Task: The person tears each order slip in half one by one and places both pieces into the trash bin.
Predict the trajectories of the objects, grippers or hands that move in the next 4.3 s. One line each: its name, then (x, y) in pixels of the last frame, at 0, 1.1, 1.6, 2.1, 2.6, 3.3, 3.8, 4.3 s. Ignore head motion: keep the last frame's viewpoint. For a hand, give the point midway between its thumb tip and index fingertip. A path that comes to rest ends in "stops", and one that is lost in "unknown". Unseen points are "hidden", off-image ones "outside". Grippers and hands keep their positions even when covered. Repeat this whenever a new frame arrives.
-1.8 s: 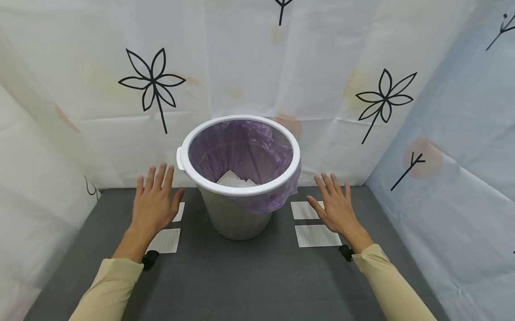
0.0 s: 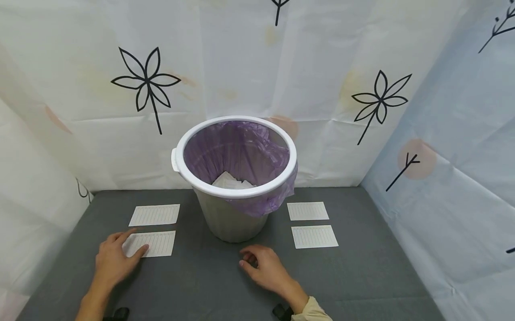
left hand: (137, 240) (127, 237) (127, 236) (127, 237) (126, 238) (128, 242) (128, 245) (133, 242)
right hand: (238, 259) (174, 242) (165, 239) (165, 235) (166, 237) (168, 242) (171, 241) (177, 243)

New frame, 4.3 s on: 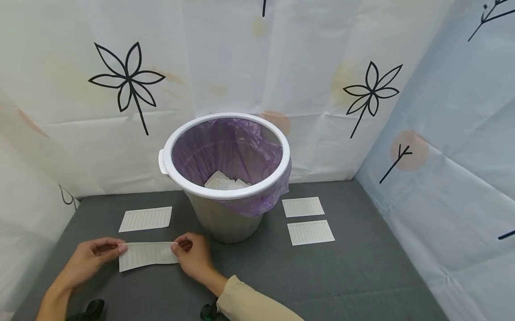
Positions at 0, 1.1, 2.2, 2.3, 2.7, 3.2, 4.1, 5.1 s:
white lined order slip: (149, 255) (190, 254) (236, 247) (237, 245) (242, 233) (244, 220) (241, 218) (241, 211)
left hand: (123, 249) (161, 244) (202, 237) (203, 235) (204, 226) (206, 212) (234, 204) (240, 200)
right hand: (170, 247) (215, 242) (267, 231) (268, 229) (274, 218) (277, 203) (272, 205) (243, 202)

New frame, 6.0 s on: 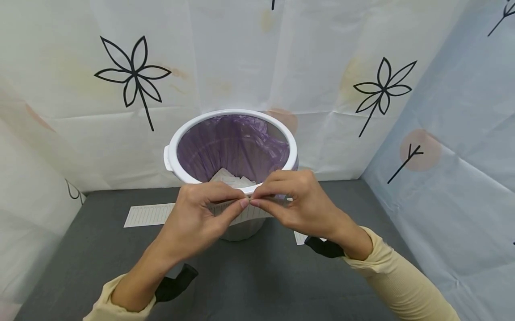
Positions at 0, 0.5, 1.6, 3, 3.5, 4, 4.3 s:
white lined order slip: (249, 211) (249, 214) (248, 215) (202, 211) (178, 176) (180, 132) (194, 113)
torn half of order slip: hidden hidden hidden (287, 190) (297, 166) (291, 123) (279, 108)
left hand: (247, 203) (248, 204) (238, 198) (209, 188) (182, 151) (183, 105) (197, 86)
right hand: (251, 205) (254, 205) (260, 199) (286, 176) (295, 147) (288, 99) (276, 83)

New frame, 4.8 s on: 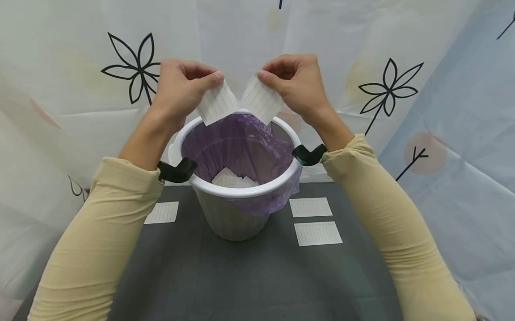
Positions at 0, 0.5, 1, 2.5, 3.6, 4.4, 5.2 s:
white lined order slip: (216, 103) (219, 105) (220, 115) hidden hidden hidden hidden
torn half of order slip: (262, 99) (254, 109) (252, 113) hidden hidden hidden hidden
left hand: (222, 76) (223, 81) (225, 87) (233, 137) (285, 210) (308, 234) (307, 234)
right hand: (258, 74) (245, 87) (244, 93) (272, 137) (296, 189) (313, 214) (332, 225)

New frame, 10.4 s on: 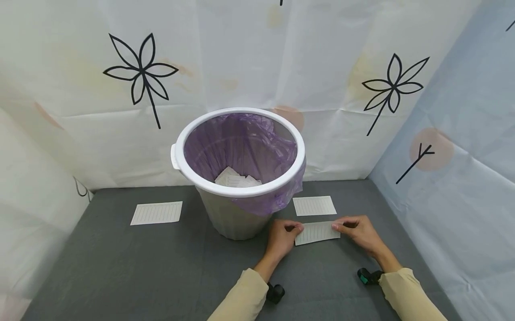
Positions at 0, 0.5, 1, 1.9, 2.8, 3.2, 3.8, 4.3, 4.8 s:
white lined order slip: (317, 232) (311, 236) (297, 239) (267, 239) (253, 229) (251, 219) stops
left hand: (302, 228) (295, 231) (279, 233) (245, 232) (224, 221) (220, 210) (237, 205) (245, 205) (245, 203)
right hand: (333, 227) (327, 229) (315, 233) (285, 231) (279, 219) (278, 208) (274, 209) (264, 202) (254, 202)

